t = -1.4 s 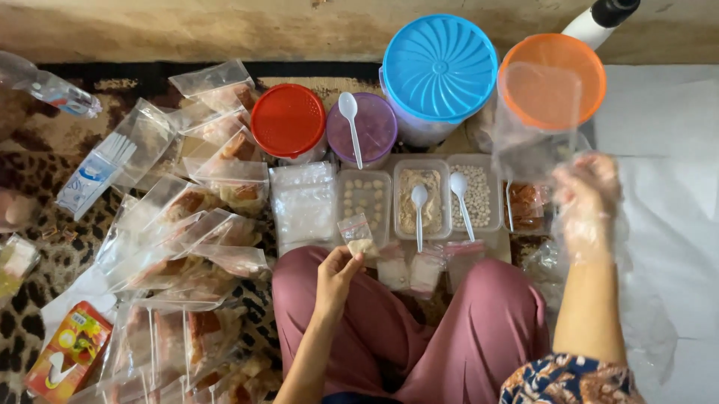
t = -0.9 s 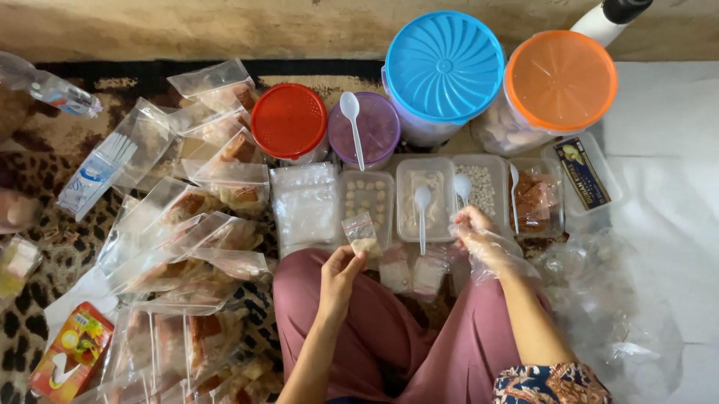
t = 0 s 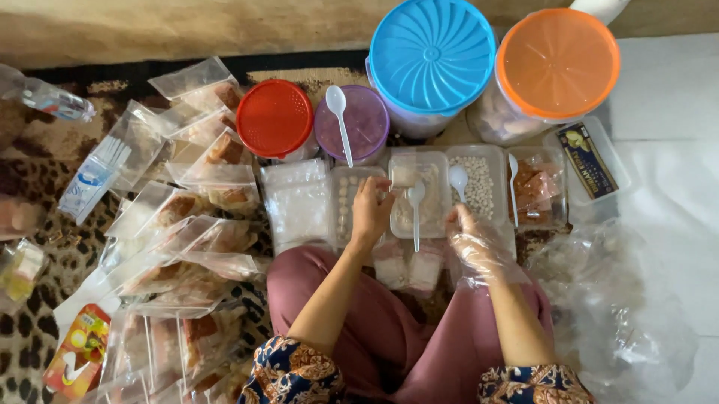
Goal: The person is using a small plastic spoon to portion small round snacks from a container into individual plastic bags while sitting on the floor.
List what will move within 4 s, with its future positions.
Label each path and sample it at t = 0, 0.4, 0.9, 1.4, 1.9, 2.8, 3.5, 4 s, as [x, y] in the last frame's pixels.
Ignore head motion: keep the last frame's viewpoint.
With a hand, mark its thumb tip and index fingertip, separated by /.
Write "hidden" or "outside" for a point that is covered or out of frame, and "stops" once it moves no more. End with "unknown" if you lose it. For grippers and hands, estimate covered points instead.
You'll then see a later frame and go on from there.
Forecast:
small empty clear zip bag: hidden hidden hidden hidden [395, 261] [387, 337] outside outside
left hand: [390, 195]/[386, 186] [368, 257]/[368, 250] [432, 284]/[422, 261] [423, 271]/[415, 269] [415, 271]/[411, 270] [371, 342]/[379, 335] outside/[368, 396] outside
right hand: [449, 227]/[452, 222] [511, 210]/[521, 209] [526, 225]/[533, 227] [527, 226]/[535, 228] [528, 227]/[536, 227] [385, 349]/[385, 332] outside outside

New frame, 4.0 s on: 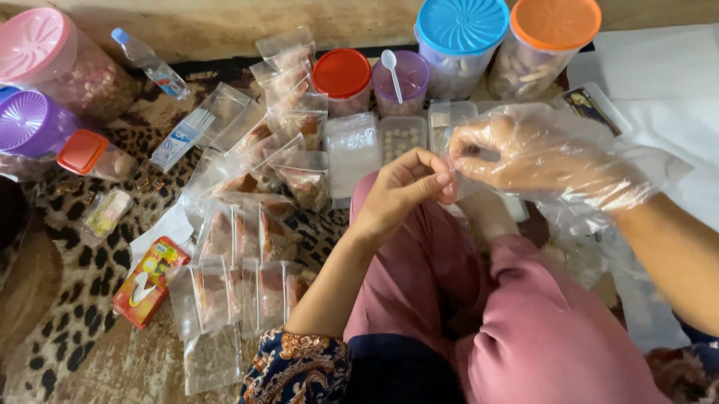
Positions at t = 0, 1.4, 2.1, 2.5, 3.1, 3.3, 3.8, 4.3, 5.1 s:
small empty clear zip bag: [467, 185] [473, 148] [471, 149] [469, 164] [469, 142] [465, 148] [466, 145] [475, 147] [439, 98]
left hand: [448, 176]/[445, 177] [466, 144]/[465, 150] [462, 150]/[461, 155] [463, 155]/[459, 153] [459, 133]/[465, 132] [452, 145]/[459, 141] [483, 167]/[473, 130] [486, 167]/[483, 136] [440, 97]/[442, 93]
right hand: [462, 160]/[460, 168] [483, 133]/[470, 132] [473, 150]/[470, 138] [468, 168]/[473, 165] [470, 140]/[464, 144] [476, 145]/[471, 148] [476, 150]/[478, 151] [474, 152]/[474, 152] [505, 154]/[505, 129]

